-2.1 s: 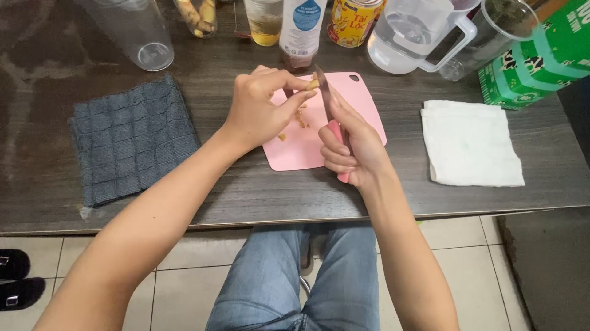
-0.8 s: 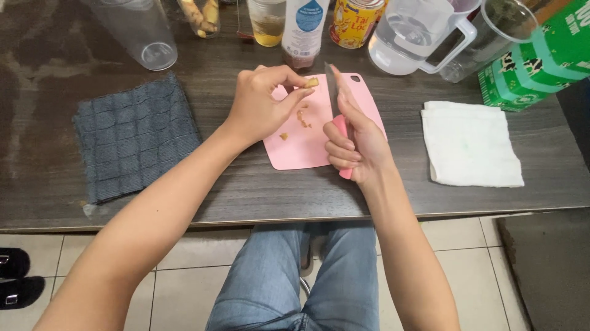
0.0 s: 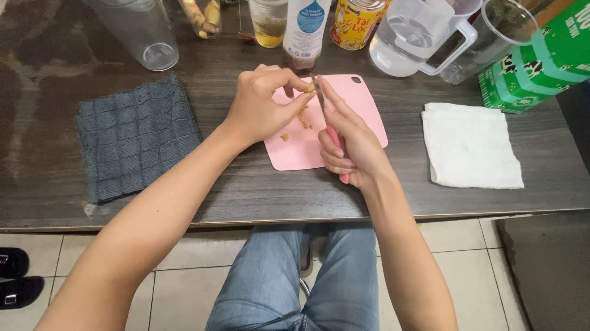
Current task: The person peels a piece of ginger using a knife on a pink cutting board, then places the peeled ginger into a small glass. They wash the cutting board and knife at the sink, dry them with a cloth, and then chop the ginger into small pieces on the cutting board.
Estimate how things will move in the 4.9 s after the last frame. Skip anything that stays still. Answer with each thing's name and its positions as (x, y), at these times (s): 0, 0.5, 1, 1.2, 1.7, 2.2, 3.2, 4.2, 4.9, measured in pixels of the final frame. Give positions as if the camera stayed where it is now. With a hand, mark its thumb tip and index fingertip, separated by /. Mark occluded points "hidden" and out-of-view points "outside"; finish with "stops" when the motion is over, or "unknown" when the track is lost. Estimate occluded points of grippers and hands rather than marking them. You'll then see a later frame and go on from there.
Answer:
right hand: (327, 104)/(321, 78) (333, 101)/(321, 79) (334, 100)/(320, 80) (338, 97)/(316, 88) (339, 99)/(317, 92) (335, 105)/(315, 98) (334, 106)/(315, 100) (339, 107)/(321, 107) (333, 102)/(320, 101)

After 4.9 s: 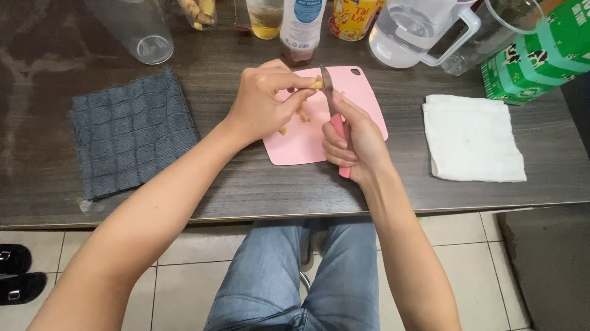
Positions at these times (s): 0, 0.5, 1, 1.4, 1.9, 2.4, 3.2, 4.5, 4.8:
left hand: (311, 87)/(318, 85) (310, 82)/(315, 82) (310, 82)/(316, 81) (313, 85)/(318, 79) (314, 84)/(316, 74) (315, 87)/(318, 70) (314, 81)/(314, 72) stops
right hand: (333, 93)/(319, 92) (321, 102)/(321, 69) (325, 100)/(321, 71) (331, 93)/(322, 72) (331, 96)/(315, 70) (336, 97)/(317, 77) (319, 100)/(321, 67) (323, 101)/(320, 69) (326, 101)/(319, 71)

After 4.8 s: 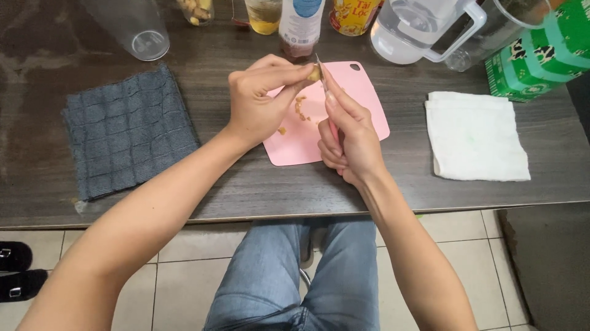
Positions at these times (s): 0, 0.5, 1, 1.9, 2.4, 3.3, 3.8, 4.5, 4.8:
pink-handled knife: (329, 110) (332, 111) (332, 111) (322, 98) (325, 109) (318, 98) (322, 103) (328, 112) (324, 112)

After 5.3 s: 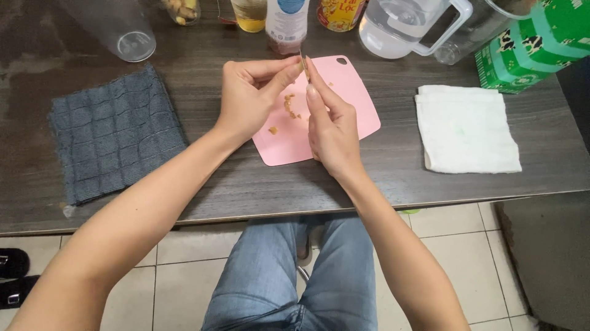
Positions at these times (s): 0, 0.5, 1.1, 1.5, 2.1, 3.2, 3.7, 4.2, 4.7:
pink-handled knife: (310, 92) (319, 107) (316, 106) (311, 89) (311, 89) (309, 90) (319, 107) (309, 93) (321, 107)

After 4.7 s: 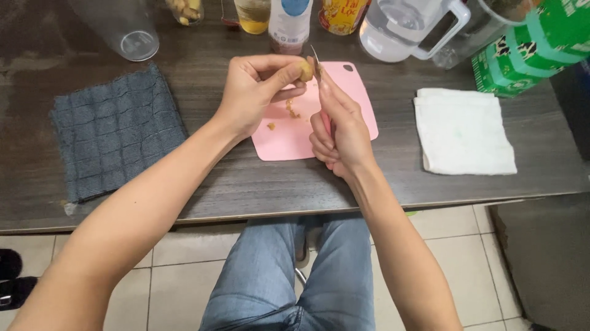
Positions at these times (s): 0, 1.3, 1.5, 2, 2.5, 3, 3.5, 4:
pink-handled knife: (324, 109) (321, 110) (322, 110) (313, 97) (311, 94) (321, 113) stops
left hand: (300, 68)/(308, 64) (293, 59)/(299, 48) (294, 62)/(297, 54) (302, 71)/(302, 61) (302, 73)/(301, 64) (304, 73)/(303, 64) (297, 69)/(298, 54) (301, 69)/(303, 55)
right hand: (322, 85)/(310, 59) (319, 90)/(314, 55) (321, 86)/(310, 63) (310, 94)/(309, 67) (308, 95)/(306, 67) (315, 90)/(308, 67) (322, 83)/(306, 61) (319, 86)/(311, 60)

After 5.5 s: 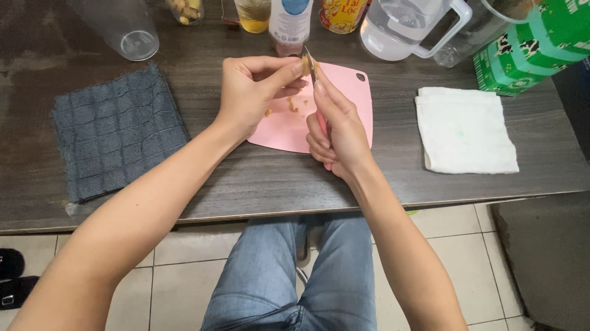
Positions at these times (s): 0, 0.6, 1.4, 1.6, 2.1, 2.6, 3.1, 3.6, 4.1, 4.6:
small piece of ginger: (305, 65) (305, 70) (304, 67) (303, 70) (294, 74) (291, 77) (289, 78) (288, 64) (295, 62) (299, 68)
pink-handled knife: (319, 109) (314, 91) (319, 109) (319, 109) (316, 114) (314, 116) (317, 116) (318, 114) (322, 109) (320, 109)
left hand: (300, 66)/(302, 60) (301, 67)/(303, 60) (298, 65)/(300, 55) (300, 67)/(302, 57) (295, 79)/(291, 56) (289, 77)/(254, 44) (286, 78)/(250, 49) (284, 62)/(265, 47) (295, 70)/(299, 64) (301, 81)/(302, 78)
right hand: (317, 87)/(310, 58) (310, 89)/(310, 59) (315, 87)/(314, 57) (316, 87)/(310, 59) (313, 91)/(297, 67) (309, 95)/(292, 73) (316, 94)/(303, 88) (317, 90)/(295, 73) (322, 85)/(307, 63) (317, 84)/(303, 61)

